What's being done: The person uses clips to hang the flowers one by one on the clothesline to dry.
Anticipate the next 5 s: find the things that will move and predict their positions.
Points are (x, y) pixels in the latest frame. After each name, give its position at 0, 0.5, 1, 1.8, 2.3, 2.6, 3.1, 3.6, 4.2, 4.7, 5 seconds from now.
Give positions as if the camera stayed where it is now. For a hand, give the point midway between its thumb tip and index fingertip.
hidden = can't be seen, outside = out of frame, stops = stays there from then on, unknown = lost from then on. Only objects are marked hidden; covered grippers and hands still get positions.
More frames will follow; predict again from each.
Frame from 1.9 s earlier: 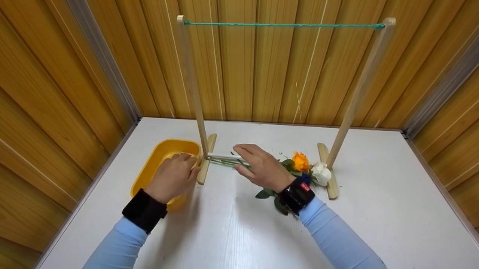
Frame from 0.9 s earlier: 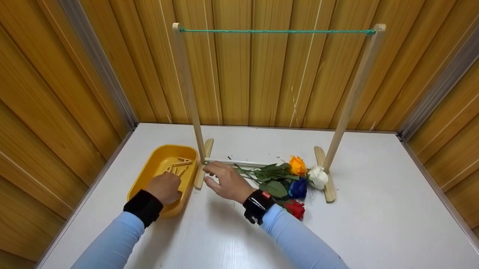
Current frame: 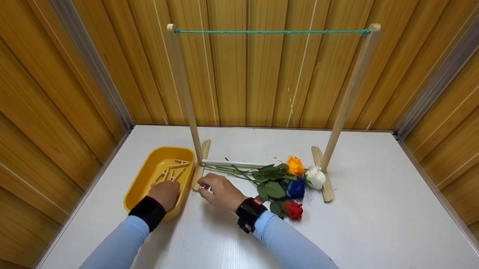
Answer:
pink clothespin: hidden hidden hidden hidden (239, 181) (243, 187) (246, 191) (245, 192) (244, 191) (242, 189) (238, 185)
left hand: (177, 196) (176, 195) (185, 179) (219, 177) (237, 184) (242, 189) (245, 189) (246, 191) (247, 194) (245, 191) (242, 188)
right hand: (203, 190) (205, 190) (210, 188) (240, 177) (249, 181) (249, 186) (250, 193) (250, 194) (251, 193) (256, 190) (265, 184)

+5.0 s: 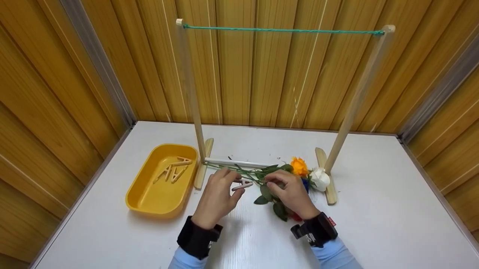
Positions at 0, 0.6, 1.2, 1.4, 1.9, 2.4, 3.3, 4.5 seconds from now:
pink clothespin: (242, 185) (240, 183) (238, 181) (237, 181) (235, 180) stops
red rose with stem: (267, 191) (267, 191) (266, 190) (266, 189) (267, 181) (277, 175) (285, 184) (281, 182)
left hand: (247, 188) (245, 186) (241, 185) (241, 185) (239, 184) stops
right hand: (269, 184) (274, 192) (277, 196) (275, 194) (276, 187) (285, 177) (297, 191) (296, 194)

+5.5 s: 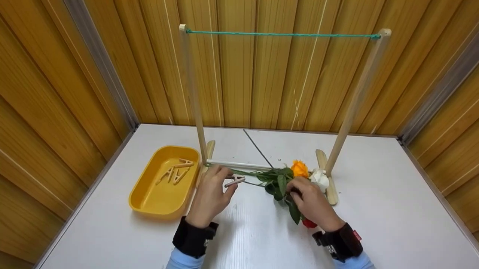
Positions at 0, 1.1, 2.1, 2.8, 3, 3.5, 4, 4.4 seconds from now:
pink clothespin: (235, 180) (235, 180) (234, 180) (234, 180) (232, 179) (231, 175) (230, 159) (232, 137)
red rose with stem: (283, 184) (280, 209) (273, 209) (273, 207) (272, 201) (271, 183) (272, 179) (266, 173)
left hand: (239, 183) (238, 182) (238, 183) (237, 183) (236, 181) (236, 178) (236, 163) (237, 141)
right hand: (293, 195) (294, 209) (266, 212) (267, 211) (268, 204) (269, 185) (267, 176) (266, 164)

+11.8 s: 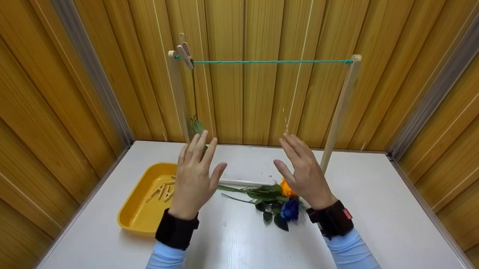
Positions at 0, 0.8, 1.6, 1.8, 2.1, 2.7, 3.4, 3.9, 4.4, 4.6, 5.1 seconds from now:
left hand: (224, 153) (236, 191) (229, 195) (223, 195) (217, 193) (201, 187) (188, 188) (182, 192) stops
right hand: (281, 153) (288, 191) (277, 201) (272, 201) (266, 201) (262, 200) (261, 205) (257, 203) (226, 196) (216, 194) (208, 194)

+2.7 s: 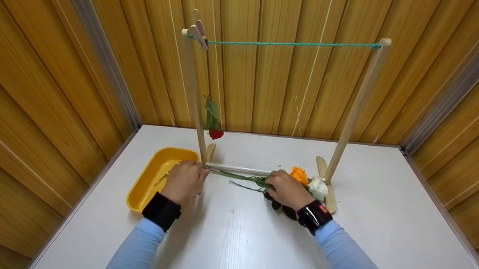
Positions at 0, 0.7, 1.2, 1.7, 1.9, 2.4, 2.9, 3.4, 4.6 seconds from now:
beige clothespin: hidden hidden hidden hidden hidden hidden hidden (187, 164) (228, 169)
left hand: (210, 173) (197, 174) (191, 178) (190, 180) (189, 181) (189, 179) (189, 183) (194, 171) (231, 169)
right hand: (271, 190) (270, 194) (266, 192) (235, 184) (225, 181) (217, 181) (216, 182) (217, 182) (232, 179)

